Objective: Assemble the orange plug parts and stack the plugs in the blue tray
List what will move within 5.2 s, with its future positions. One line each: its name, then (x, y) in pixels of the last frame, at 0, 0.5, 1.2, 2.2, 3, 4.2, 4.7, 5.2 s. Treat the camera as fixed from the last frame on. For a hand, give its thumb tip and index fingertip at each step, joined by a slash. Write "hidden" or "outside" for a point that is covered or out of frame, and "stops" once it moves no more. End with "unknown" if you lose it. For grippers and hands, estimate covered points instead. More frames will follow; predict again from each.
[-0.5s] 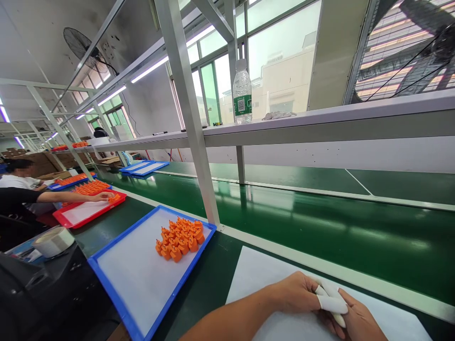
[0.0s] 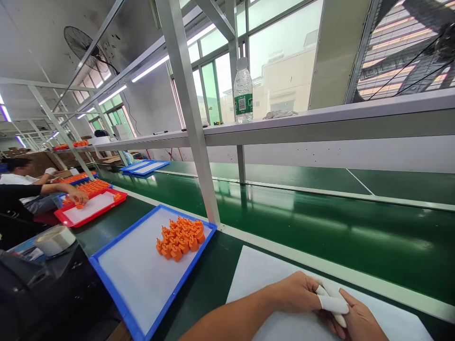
left hand: (350, 311)/(347, 324) (352, 313)/(345, 322) (350, 313)/(346, 322) (350, 315)/(341, 312) (344, 336)/(344, 312) (352, 327)/(355, 310) (355, 329)/(357, 313) (356, 329)/(355, 313)
right hand: (326, 290)/(332, 312) (325, 289)/(331, 311) (325, 288)/(328, 310) (325, 298)/(329, 310) (319, 291)/(313, 289) (318, 284)/(315, 284) (317, 280)/(314, 284) (316, 279)/(313, 283)

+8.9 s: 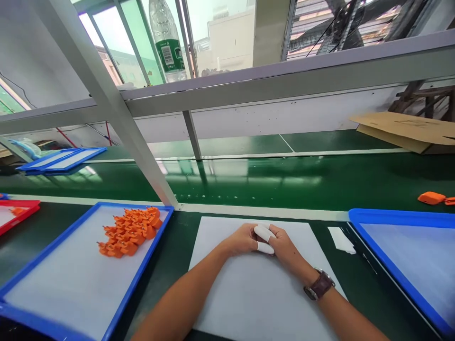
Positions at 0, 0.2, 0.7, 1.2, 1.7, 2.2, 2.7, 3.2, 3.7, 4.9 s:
orange two-part plug: (435, 198) (435, 198) (435, 198) (435, 198) (435, 198) (435, 198) (435, 198) (435, 198) (435, 198) (350, 194)
left hand: (275, 255)/(274, 242) (275, 256)/(274, 242) (275, 257)/(276, 242) (274, 257)/(276, 242) (274, 257)/(276, 242) (275, 257)/(275, 242) (273, 259)/(270, 244) (274, 258)/(273, 243) (275, 240)/(273, 236) (310, 194)/(307, 185)
right hand: (258, 231)/(255, 232) (258, 231)/(255, 233) (258, 229)/(254, 230) (258, 231)/(254, 228) (258, 232)/(254, 228) (257, 230)/(254, 230) (257, 232)/(255, 230) (257, 231)/(255, 230) (275, 214)/(269, 217) (270, 222)/(273, 223)

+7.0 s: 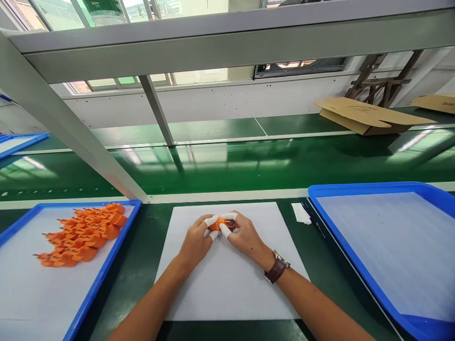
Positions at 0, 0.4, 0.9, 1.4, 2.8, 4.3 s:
left hand: (215, 229)/(219, 218) (217, 229)/(221, 221) (217, 230)/(222, 217) (217, 230)/(223, 219) (220, 231)/(225, 219) (216, 231)/(224, 227)

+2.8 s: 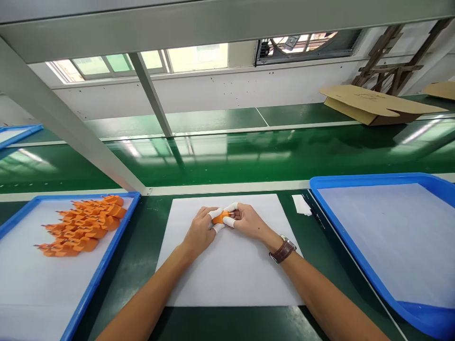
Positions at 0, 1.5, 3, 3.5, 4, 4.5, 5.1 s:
orange two-part plug: (221, 218) (222, 218) (197, 204) (78, 255) (80, 266) (68, 267) hidden
left hand: (220, 222)/(225, 211) (216, 222)/(225, 218) (199, 210)/(192, 199) (92, 254)/(79, 247) (94, 264)/(98, 255) (199, 235)/(207, 229) (236, 205)/(235, 205)
right hand: (226, 220)/(225, 214) (225, 219)/(222, 217) (229, 208)/(228, 218) (226, 213)/(226, 220) (226, 215)/(225, 218) (226, 213)/(226, 217) (235, 202)/(227, 198)

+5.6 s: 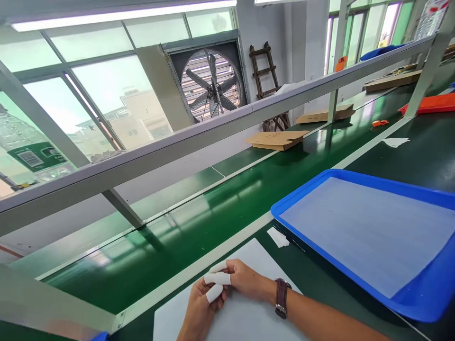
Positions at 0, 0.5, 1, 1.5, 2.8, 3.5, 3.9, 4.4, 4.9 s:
left hand: (224, 284)/(225, 285) (226, 288)/(228, 284) (226, 290)/(228, 279) (226, 290)/(227, 285) (229, 288)/(229, 282) (229, 287)/(231, 280) (231, 288)/(233, 281) (230, 288)/(232, 279) (231, 296)/(228, 294)
right hand: (214, 278)/(210, 281) (214, 279)/(218, 289) (213, 278)/(214, 286) (213, 281)/(218, 289) (211, 284)/(219, 286) (212, 286)/(220, 288) (214, 286)/(220, 289) (215, 284)/(222, 290) (219, 292)/(222, 289)

